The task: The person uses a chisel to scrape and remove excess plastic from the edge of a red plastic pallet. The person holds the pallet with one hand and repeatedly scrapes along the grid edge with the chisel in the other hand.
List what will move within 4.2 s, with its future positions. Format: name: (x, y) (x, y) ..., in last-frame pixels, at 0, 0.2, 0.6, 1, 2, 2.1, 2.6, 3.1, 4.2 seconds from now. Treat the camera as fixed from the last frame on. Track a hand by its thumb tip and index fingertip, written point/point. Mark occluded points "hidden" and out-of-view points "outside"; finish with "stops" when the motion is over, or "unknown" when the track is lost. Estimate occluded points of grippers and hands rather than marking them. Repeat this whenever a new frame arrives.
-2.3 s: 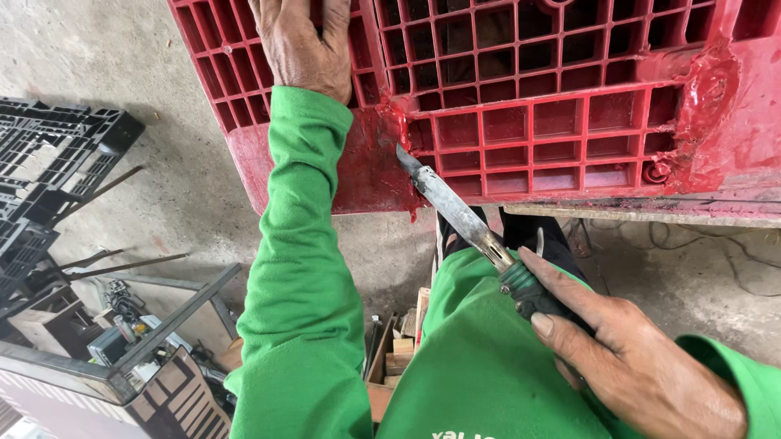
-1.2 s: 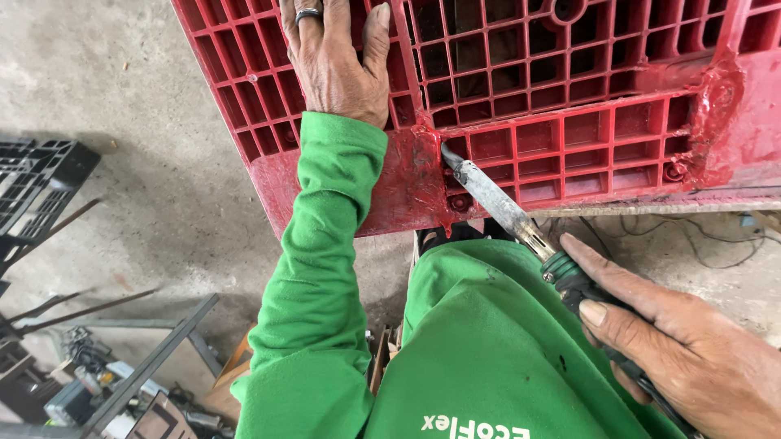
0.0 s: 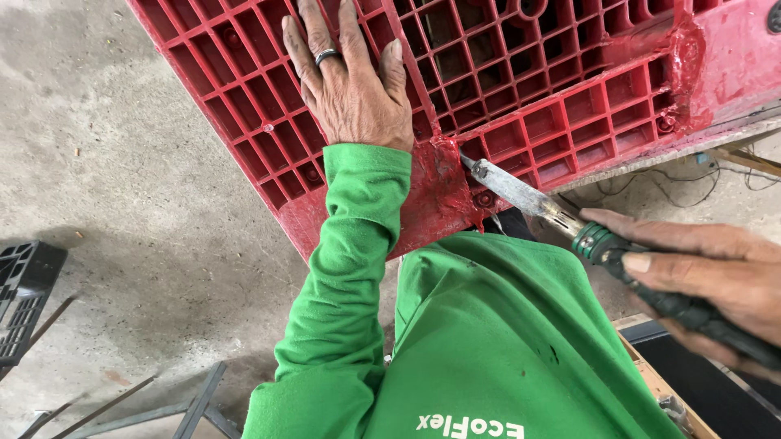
hot chisel-tip iron with green and black handle: (585, 235) (595, 224) (585, 231) (589, 215) (588, 207) (578, 218) (577, 222) (596, 217) (589, 230)
right hand: (630, 261)/(598, 229) (653, 244)/(621, 219) (629, 266)/(605, 222) (637, 260)/(604, 200) (643, 271)/(581, 198) (619, 262)/(589, 193) (611, 246)/(595, 206) (668, 236)/(602, 220) (625, 264)/(589, 211)

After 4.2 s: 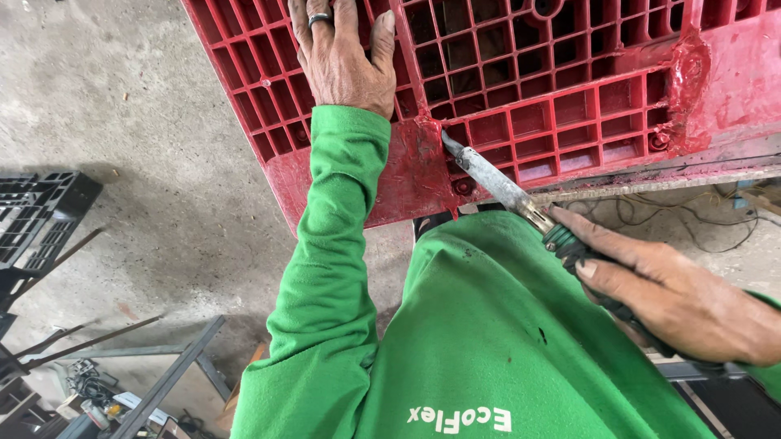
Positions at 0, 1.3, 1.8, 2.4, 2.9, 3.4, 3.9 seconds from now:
hot chisel-tip iron with green and black handle: (552, 233) (560, 222) (552, 248) (520, 275) (501, 276) (548, 262) (560, 245)
right hand: (576, 269)/(557, 215) (614, 234)/(590, 260) (602, 268)/(593, 298) (531, 323)/(533, 256) (497, 328)/(516, 259) (582, 331)/(557, 268) (610, 322)/(565, 265)

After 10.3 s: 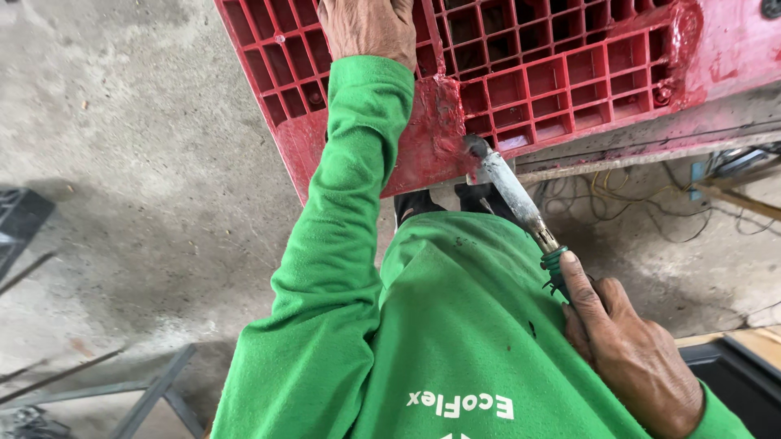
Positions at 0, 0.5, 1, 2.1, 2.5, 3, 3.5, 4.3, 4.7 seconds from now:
hot chisel-tip iron with green and black handle: (553, 254) (537, 262) (537, 254) (542, 209) (537, 205) (455, 291) (426, 271) (381, 237) (384, 235)
left hand: outside outside outside outside outside outside outside outside (471, 5)/outside
right hand: (560, 320)/(567, 246) (535, 324)/(559, 259) (551, 313)/(558, 253) (558, 279)/(556, 222) (556, 285)/(558, 229) (444, 324)/(472, 293) (411, 297)/(439, 270) (378, 263)/(383, 231) (385, 261)/(386, 226)

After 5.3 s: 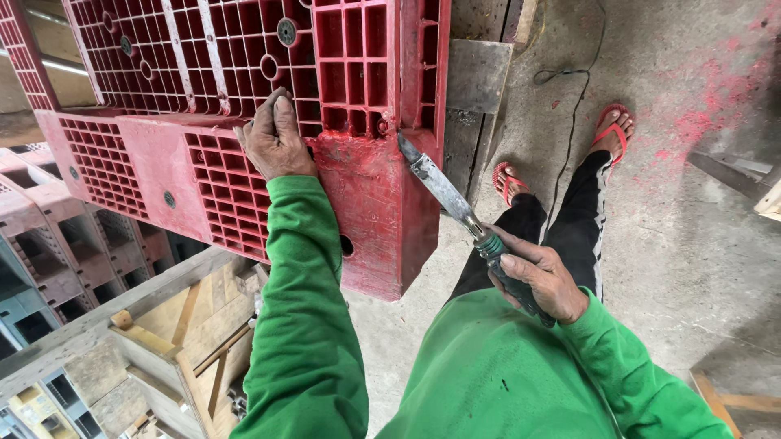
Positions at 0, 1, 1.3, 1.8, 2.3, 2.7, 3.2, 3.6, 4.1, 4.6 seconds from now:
hot chisel-tip iron with green and black handle: (484, 240) (489, 238) (494, 237) (513, 226) (542, 182) (554, 175) (549, 211) (525, 234) (519, 247) (531, 209)
right hand: (505, 259)/(483, 228) (512, 256)/(487, 229) (522, 247)/(489, 237) (547, 229)/(508, 226) (576, 181)/(535, 180) (587, 165)/(546, 171) (592, 203)/(547, 217) (563, 240)/(524, 236) (546, 264)/(522, 237) (560, 257)/(535, 191)

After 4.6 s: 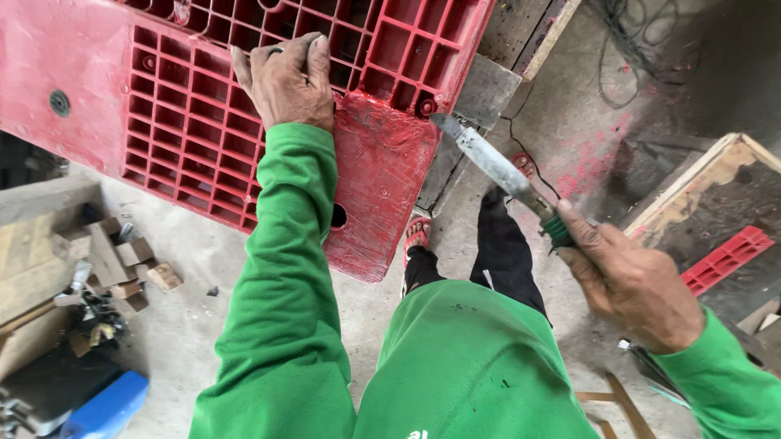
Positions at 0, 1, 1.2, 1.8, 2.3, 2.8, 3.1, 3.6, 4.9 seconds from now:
hot chisel-tip iron with green and black handle: (550, 219) (565, 208) (573, 205) (570, 203) (600, 196) (577, 203) (557, 225) (528, 250) (501, 267)
left hand: (324, 38)/(319, 36) (324, 36)/(321, 30) (324, 37)/(322, 30) (321, 38)/(319, 30) (316, 35)/(315, 34) (324, 35)/(320, 34) (336, 42)/(331, 38) (343, 47)/(342, 45) (334, 44)/(338, 37)
right hand: (564, 263)/(561, 205) (591, 262)/(580, 193) (599, 260)/(592, 190) (600, 253)/(589, 185) (648, 247)/(618, 178) (611, 259)/(594, 184) (578, 285)/(576, 211) (532, 313)/(548, 236) (505, 327)/(516, 254)

